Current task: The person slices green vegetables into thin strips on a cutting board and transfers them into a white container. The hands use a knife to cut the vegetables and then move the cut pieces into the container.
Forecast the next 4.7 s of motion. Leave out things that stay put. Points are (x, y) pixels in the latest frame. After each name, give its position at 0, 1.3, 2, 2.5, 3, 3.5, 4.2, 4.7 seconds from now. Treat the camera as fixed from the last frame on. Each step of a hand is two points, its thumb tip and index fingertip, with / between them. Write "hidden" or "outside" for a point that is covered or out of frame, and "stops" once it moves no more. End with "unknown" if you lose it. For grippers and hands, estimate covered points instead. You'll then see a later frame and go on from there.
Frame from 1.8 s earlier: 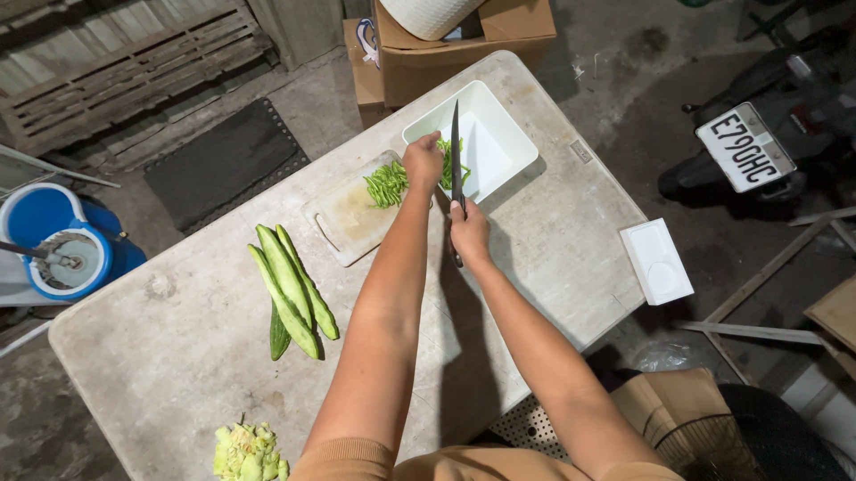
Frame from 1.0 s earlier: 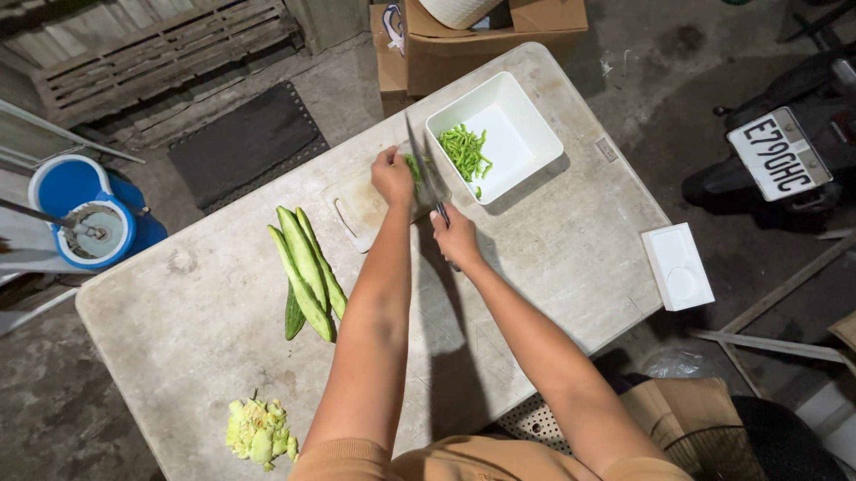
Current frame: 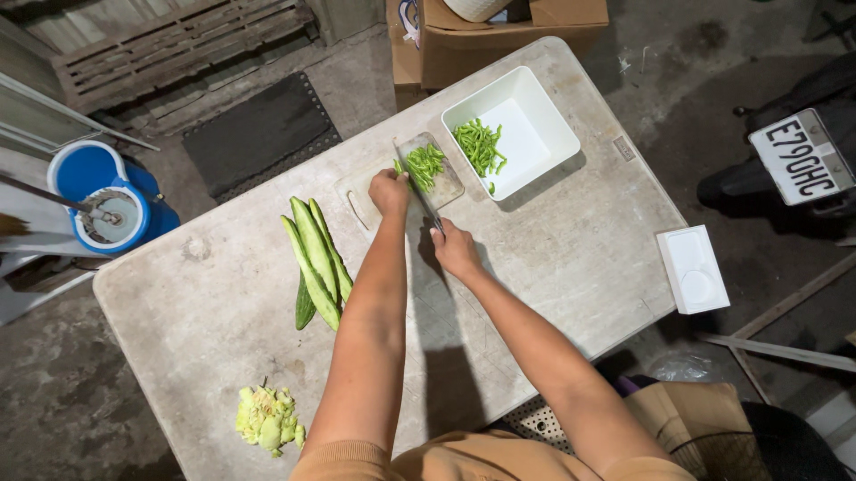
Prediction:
kitchen knife with dark handle: (420, 195) (428, 190) (448, 176) (486, 164) (492, 161) (449, 171) (427, 182) (428, 183)
left hand: (408, 161)/(393, 159) (412, 170)/(404, 161) (433, 141)/(430, 136) (481, 131)/(476, 123) (485, 135)/(484, 117) (426, 139)/(419, 131) (407, 168)/(395, 157) (415, 173)/(398, 165)
right hand: (435, 231)/(438, 224) (438, 226)/(441, 217) (448, 206)/(447, 212) (476, 200)/(473, 198) (481, 191)/(484, 186) (453, 202)/(460, 192) (441, 217)/(442, 214) (441, 217)/(444, 213)

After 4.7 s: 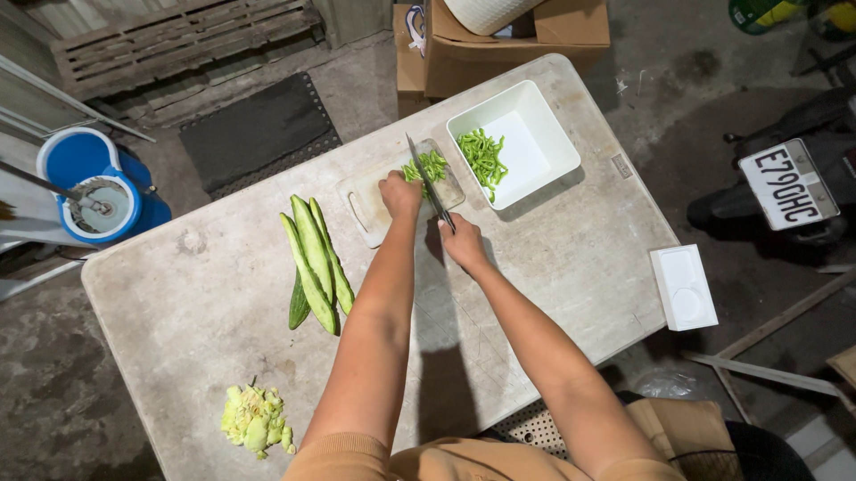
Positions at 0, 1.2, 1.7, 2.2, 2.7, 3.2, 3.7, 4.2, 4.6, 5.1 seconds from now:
kitchen knife with dark handle: (431, 188) (432, 190) (435, 190) (445, 175) (446, 174) (446, 179) (447, 180) (437, 188) (459, 185) (454, 179)
left hand: (419, 177)/(402, 169) (420, 178)/(412, 175) (423, 169)/(417, 164) (447, 150)/(444, 144) (470, 146)/(469, 139) (459, 146)/(461, 141) (402, 149)/(410, 152) (423, 179)/(396, 156) (424, 178)/(397, 153) (438, 184)/(441, 172)
right hand: (442, 222)/(445, 219) (440, 217)/(447, 232) (442, 213)/(447, 231) (453, 194)/(447, 207) (456, 191)/(449, 206) (454, 193)/(452, 211) (453, 204)/(455, 218) (449, 220)/(458, 222) (461, 216)/(469, 219) (456, 212)/(464, 215)

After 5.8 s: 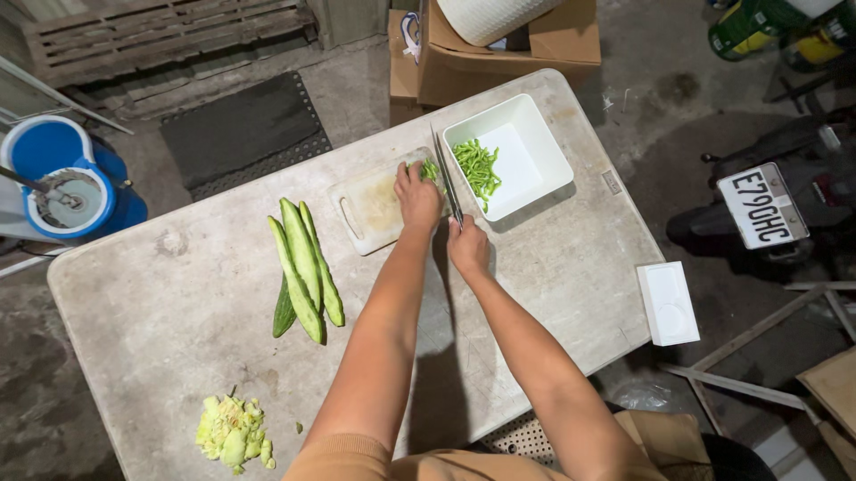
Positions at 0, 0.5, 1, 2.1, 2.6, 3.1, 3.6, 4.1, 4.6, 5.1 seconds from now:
kitchen knife with dark handle: (449, 188) (449, 188) (448, 188) (423, 193) (422, 198) (419, 200) (415, 203) (416, 201) (418, 200) (426, 201)
left hand: (435, 187)/(431, 184) (437, 200)/(433, 197) (437, 203)/(431, 198) (394, 193)/(389, 174) (402, 185)/(390, 176) (401, 186)/(392, 168) (407, 186)/(399, 170) (409, 185)/(402, 169) (414, 183)/(403, 170) (408, 178)/(403, 169)
right hand: (452, 220)/(460, 224) (452, 221)/(459, 226) (452, 223)/(460, 227) (433, 228)/(441, 229) (433, 233)/(442, 236) (431, 233)/(441, 237) (429, 234)/(436, 241) (429, 232)/(435, 239) stops

